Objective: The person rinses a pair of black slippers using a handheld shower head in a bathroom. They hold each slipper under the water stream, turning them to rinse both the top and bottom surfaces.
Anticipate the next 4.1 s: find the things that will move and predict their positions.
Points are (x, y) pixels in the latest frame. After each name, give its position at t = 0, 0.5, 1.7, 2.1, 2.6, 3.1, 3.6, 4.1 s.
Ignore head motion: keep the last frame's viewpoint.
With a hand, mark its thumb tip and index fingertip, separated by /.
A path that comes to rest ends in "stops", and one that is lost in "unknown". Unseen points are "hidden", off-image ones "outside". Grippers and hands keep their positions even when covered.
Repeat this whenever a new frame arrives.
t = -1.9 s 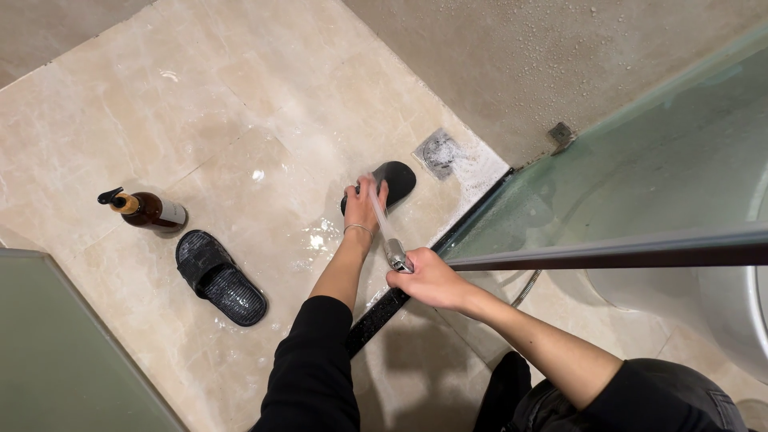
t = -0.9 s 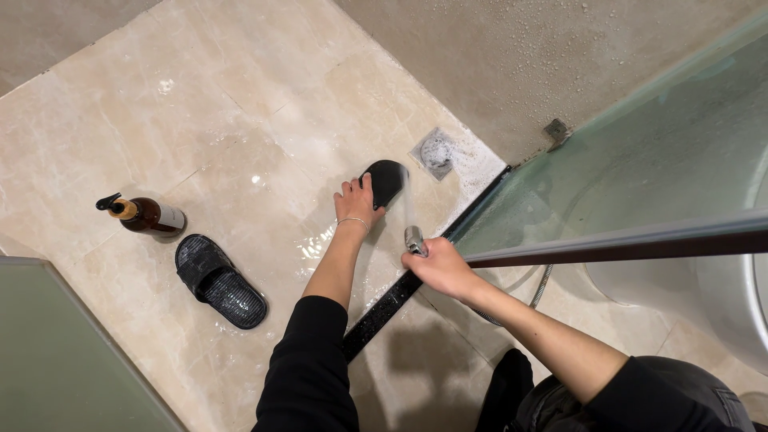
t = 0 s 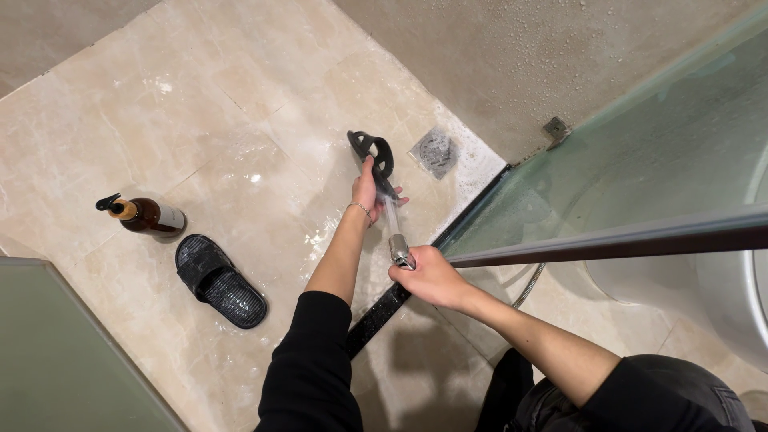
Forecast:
black slipper: (374, 164) (374, 158) (374, 142) (348, 107) (332, 112) (337, 117) (345, 120) (342, 122)
chrome handheld shower sprayer: (402, 252) (404, 240) (399, 224) (364, 218) (398, 225) (388, 241) (396, 233) (399, 227)
left hand: (374, 155)/(373, 174) (392, 172)/(348, 164) (393, 156)/(349, 150) (356, 104)/(345, 131) (361, 123)/(334, 119) (296, 117)/(339, 116) (308, 120)/(340, 119) (302, 121)/(339, 121)
right hand: (390, 272)/(411, 282) (392, 259)/(415, 269) (385, 244)/(411, 255) (348, 243)/(383, 249) (378, 255)/(415, 264) (374, 265)/(410, 268) (380, 261)/(416, 263) (384, 256)/(418, 260)

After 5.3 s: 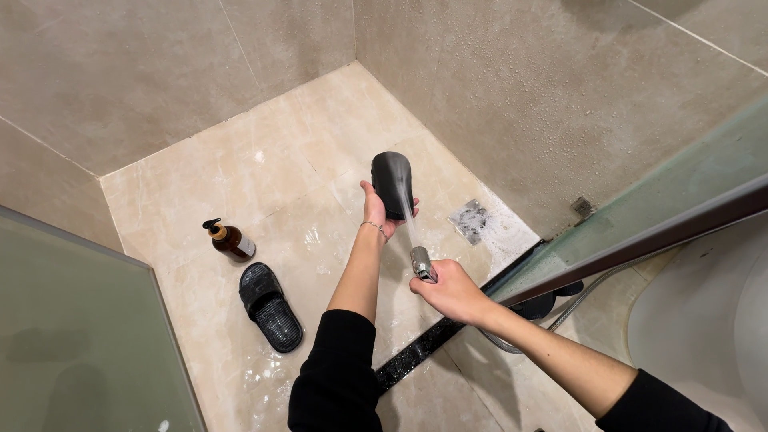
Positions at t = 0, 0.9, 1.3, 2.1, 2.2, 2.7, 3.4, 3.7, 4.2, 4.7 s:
left hand: (362, 182)/(392, 185) (363, 182)/(394, 184) (365, 182)/(394, 185) (364, 182)/(393, 184) (363, 182)/(393, 185) (364, 181)/(394, 183) (380, 186)/(402, 193) (393, 179)/(397, 193) (413, 193)/(372, 200) (407, 192)/(384, 197)

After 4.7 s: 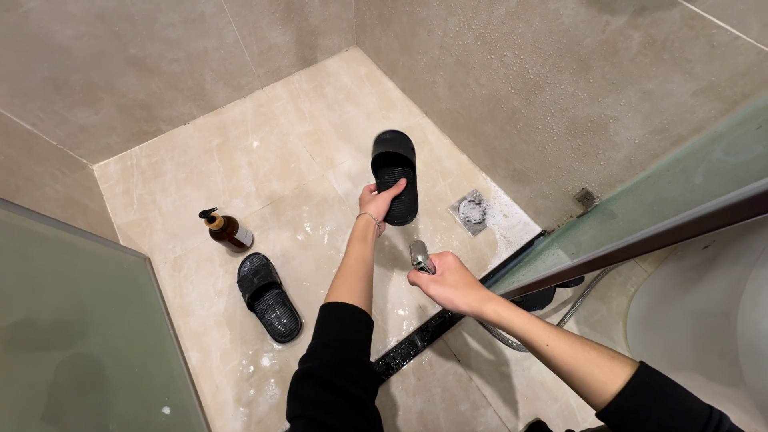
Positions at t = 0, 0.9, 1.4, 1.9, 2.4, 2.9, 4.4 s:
left hand: (406, 182)/(383, 187) (375, 175)/(396, 182) (377, 174)/(402, 182) (381, 174)/(403, 182) (389, 177)/(408, 187) (388, 179)/(405, 187) (402, 189)/(394, 176)

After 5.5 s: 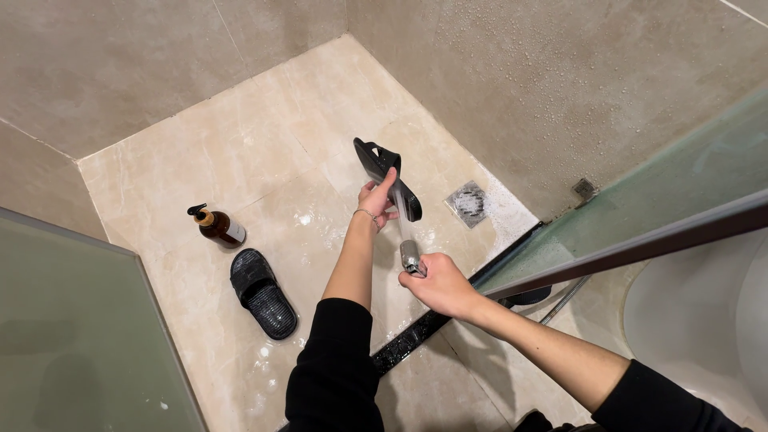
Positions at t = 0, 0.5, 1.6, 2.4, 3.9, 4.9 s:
black slipper: (389, 178) (372, 178) (390, 194) (377, 187) (454, 352) (508, 333)
chrome handheld shower sprayer: (412, 259) (412, 261) (424, 251) (451, 297) (573, 376) (573, 372)
left hand: (398, 164)/(373, 182) (370, 168)/(373, 181) (387, 202)/(380, 186) (364, 215)/(363, 196) (430, 361)/(444, 335) (479, 344)/(487, 328)
right hand: (398, 277)/(426, 284) (399, 279)/(425, 288) (409, 267)/(433, 276) (442, 319)/(465, 325) (550, 413)/(593, 403) (549, 411)/(576, 406)

